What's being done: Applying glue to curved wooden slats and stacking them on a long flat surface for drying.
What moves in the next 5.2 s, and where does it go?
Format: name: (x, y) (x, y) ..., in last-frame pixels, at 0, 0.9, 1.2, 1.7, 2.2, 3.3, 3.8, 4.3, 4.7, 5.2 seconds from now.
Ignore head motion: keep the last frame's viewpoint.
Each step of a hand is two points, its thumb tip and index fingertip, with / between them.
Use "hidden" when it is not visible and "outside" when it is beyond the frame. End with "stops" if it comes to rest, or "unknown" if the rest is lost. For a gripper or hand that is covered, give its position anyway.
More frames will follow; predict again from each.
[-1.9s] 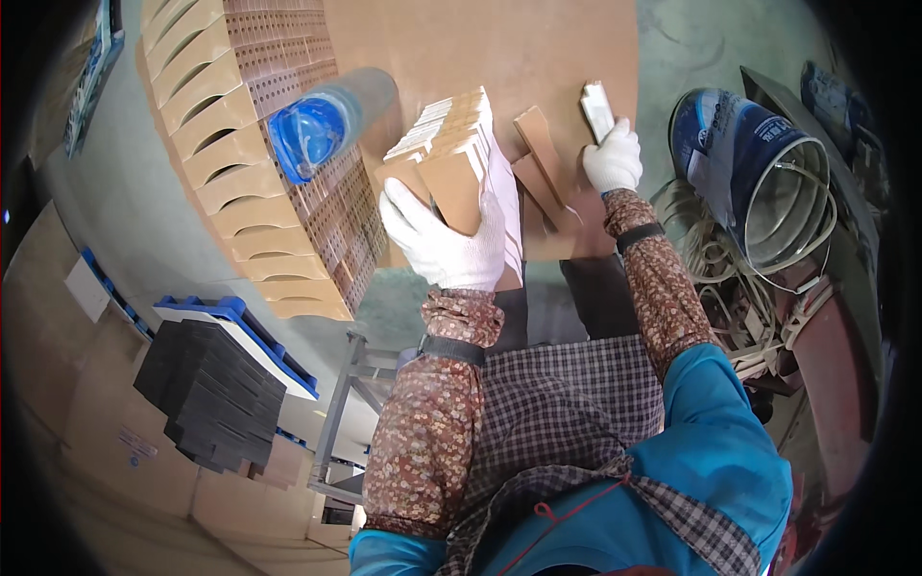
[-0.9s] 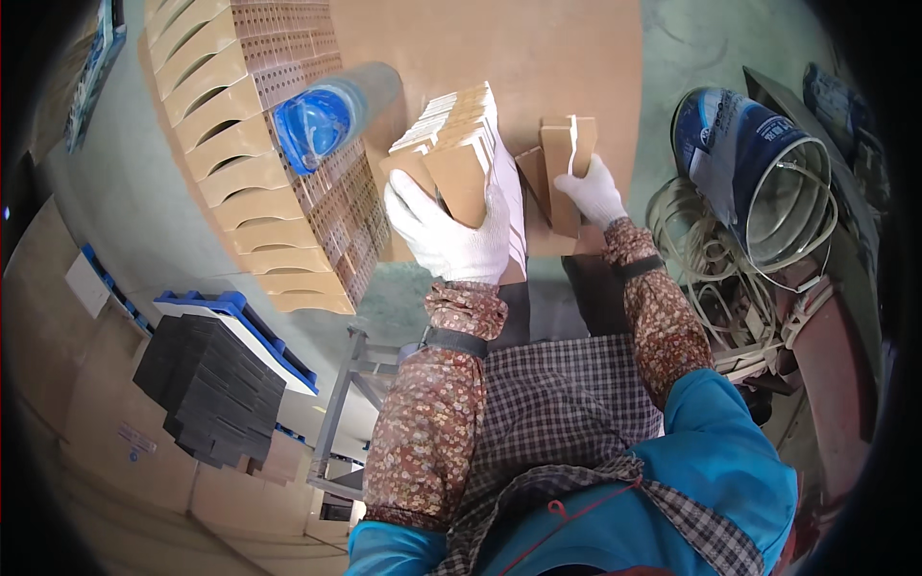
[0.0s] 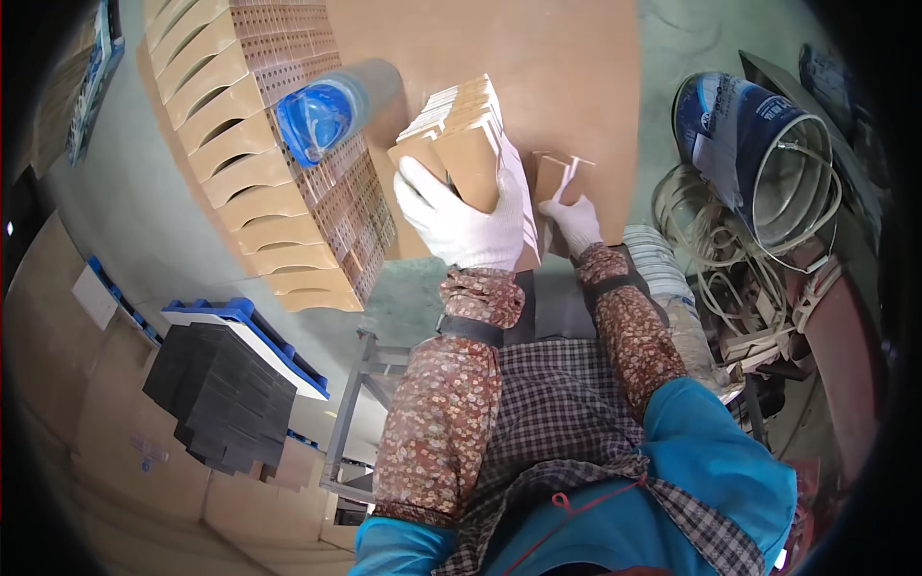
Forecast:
small bunch of curved wooden slats: (559, 184) (566, 201) (611, 205) (603, 147) (619, 199) (401, 492) (371, 516) (379, 511) (376, 510) (379, 483)
left hand: (496, 171)/(399, 159) (490, 172)/(391, 160) (486, 183)/(384, 165) (448, 251)/(429, 240) (504, 275)/(491, 259) (428, 538)/(396, 492) (387, 544)/(374, 506) (376, 522)/(385, 500) (363, 515)/(387, 511) (369, 482)/(397, 481)
right hand: (543, 207)/(553, 197) (556, 205)/(553, 195) (591, 212)/(602, 203) (589, 174)/(621, 158) (602, 210)/(607, 204) (405, 483)/(406, 451) (369, 515)/(376, 497) (378, 518)/(385, 506) (370, 510)/(364, 499) (382, 487)/(368, 473)

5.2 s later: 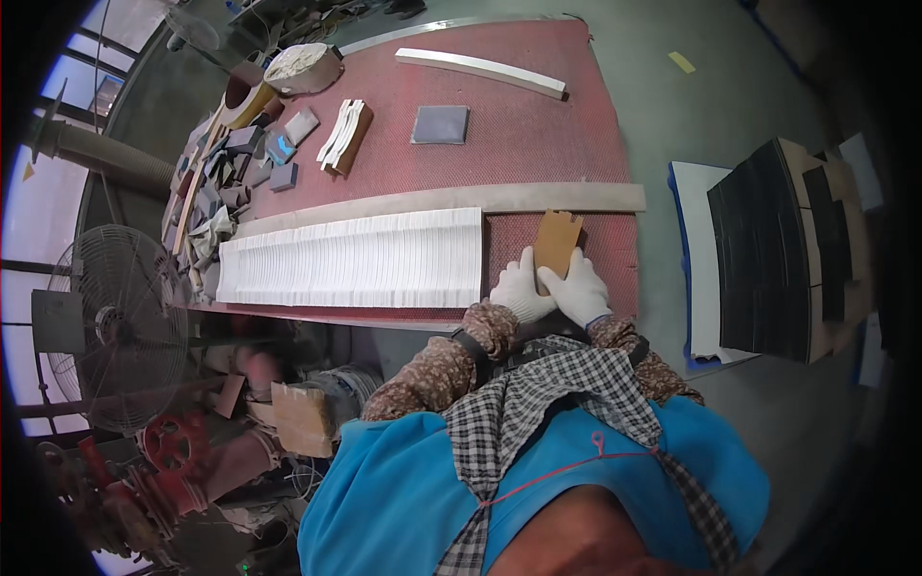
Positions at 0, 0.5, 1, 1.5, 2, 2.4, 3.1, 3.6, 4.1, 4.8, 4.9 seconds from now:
small bunch of curved wooden slats: (556, 249) (569, 261) (560, 251) (528, 254) (511, 261) (509, 265) (511, 255) (512, 254) (515, 251) hidden hidden
left hand: (557, 296)/(525, 248) (550, 291)/(555, 250) (565, 284)/(544, 268) (541, 306)/(510, 268) (501, 302)/(497, 273) (500, 321)/(496, 265) (494, 306)/(487, 249) (493, 305)/(483, 248) (502, 303)/(490, 240) (508, 299)/(498, 241) (508, 298)/(498, 241)
right hand: (542, 274)/(578, 251) (554, 270)/(579, 254) (568, 246)/(547, 251) (534, 280)/(544, 267) (512, 283)/(524, 261) (514, 328)/(525, 272) (514, 309)/(528, 268) (511, 308)/(526, 268) (520, 306)/(528, 265) (532, 298)/(539, 268) (533, 297)/(539, 268)

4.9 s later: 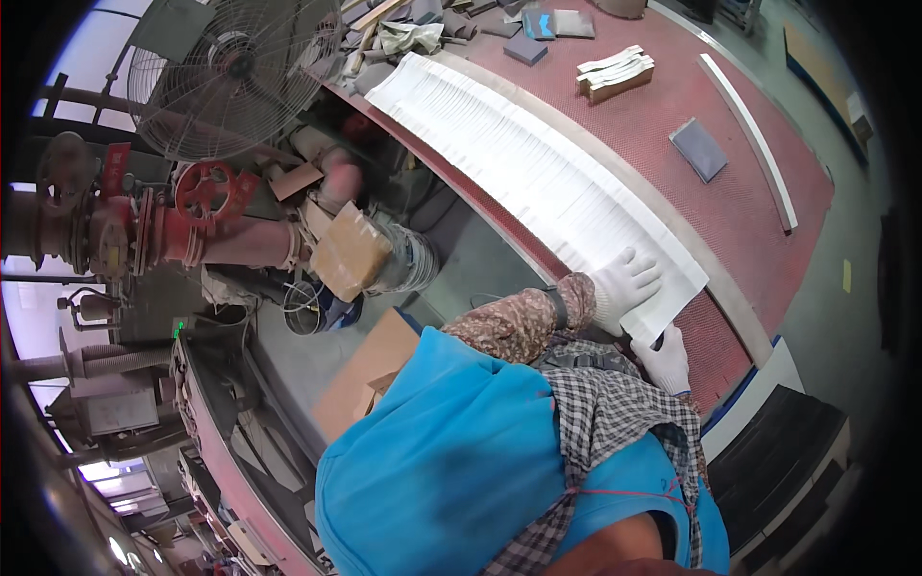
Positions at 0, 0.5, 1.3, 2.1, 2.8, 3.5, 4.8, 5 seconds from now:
thick stack of curved wooden slats: hidden hidden hidden (376, 391) (376, 391) (376, 391) (377, 370) (382, 361)
left hand: (620, 328)/(657, 283) (618, 327)/(656, 280) (620, 315)/(663, 268) (526, 410)/(563, 429) (398, 401)/(410, 400) (365, 368)/(391, 363) (371, 365)/(391, 360) (376, 354)/(389, 348)
right hand: (634, 345)/(655, 326) (633, 344)/(656, 323) (569, 370)/(593, 382) (391, 330)/(386, 321) (369, 323)/(372, 309) (351, 332)/(348, 327) (382, 383)/(391, 378) (383, 371)/(394, 366)

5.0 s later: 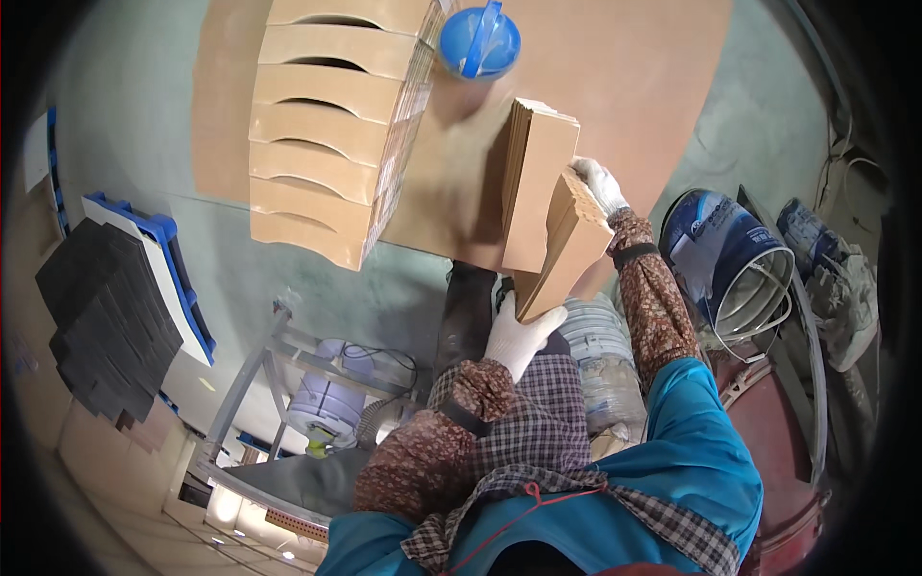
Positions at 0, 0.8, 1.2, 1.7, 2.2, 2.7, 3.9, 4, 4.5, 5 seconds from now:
thick stack of curved wooden slats: (568, 242) (533, 295) (538, 299) (569, 344) (483, 436) (235, 482) (230, 456) (230, 456) (250, 478) (250, 475)
left hand: (563, 311)/(546, 298) (540, 345)/(509, 281) (556, 333)/(518, 268) (604, 390)/(544, 309) (501, 491)/(424, 391) (221, 525)/(216, 485) (245, 467)/(260, 467) (248, 465)/(262, 468) (257, 482)/(269, 493) (261, 476)/(268, 492)
right hand: (582, 159)/(564, 165) (571, 221)/(556, 220) (575, 257)/(541, 247) (591, 301)/(550, 298) (417, 362)/(408, 360) (219, 447)/(252, 437) (221, 451)/(213, 434) (222, 451)/(214, 436) (244, 469)/(236, 454) (235, 454)/(230, 452)

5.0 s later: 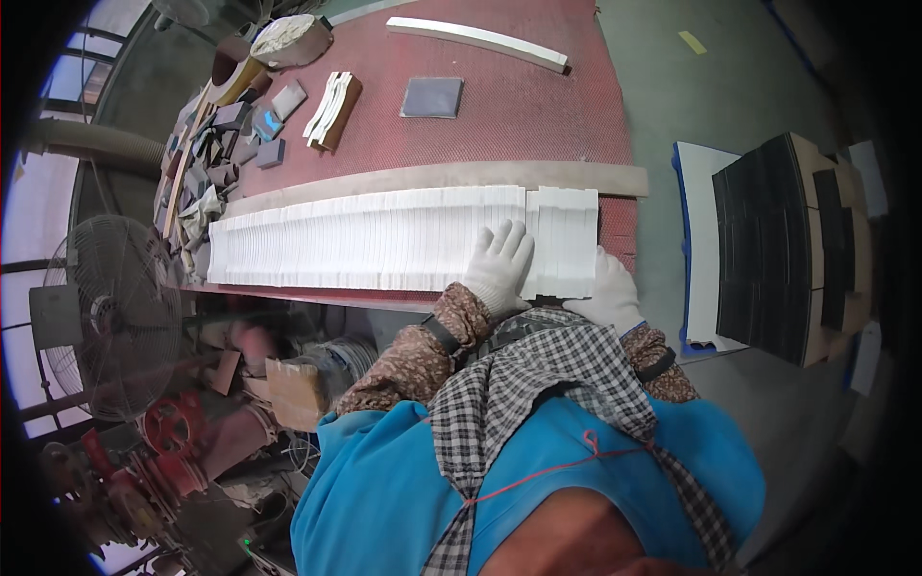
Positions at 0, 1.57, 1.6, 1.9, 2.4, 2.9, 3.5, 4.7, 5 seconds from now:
left hand: (526, 303)/(528, 235) (547, 294)/(537, 227) (547, 293)/(538, 227) (548, 294)/(538, 227) (558, 296)/(553, 228) (564, 293)/(562, 228) (561, 294)/(561, 229) (491, 304)/(467, 233) (495, 298)/(472, 229)
right hand: (569, 306)/(599, 246) (558, 296)/(597, 246) (559, 296)/(598, 246) (560, 300)/(600, 248) (574, 299)/(602, 251) (570, 292)/(591, 260) (574, 297)/(595, 262) (588, 282)/(599, 254) (585, 281)/(594, 254)

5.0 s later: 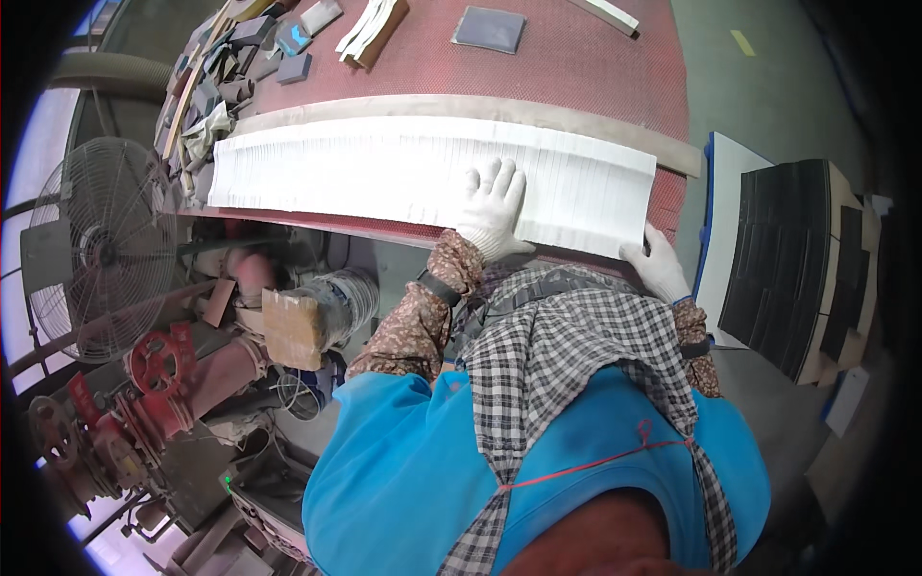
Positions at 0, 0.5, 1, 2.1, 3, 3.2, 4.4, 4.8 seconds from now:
left hand: (528, 249)/(515, 172) (526, 246)/(516, 170) (523, 243)/(515, 170) (541, 247)/(532, 174) (520, 222)/(517, 154) (519, 210)/(515, 163) (551, 161)/(545, 110) (562, 150)/(548, 112)
right hand: (622, 247)/(632, 221) (622, 234)/(633, 220) (624, 222)/(634, 212) (643, 221)/(651, 213) (609, 327)/(605, 313) (513, 368)/(509, 368) (399, 367)/(388, 355) (410, 361)/(402, 352)

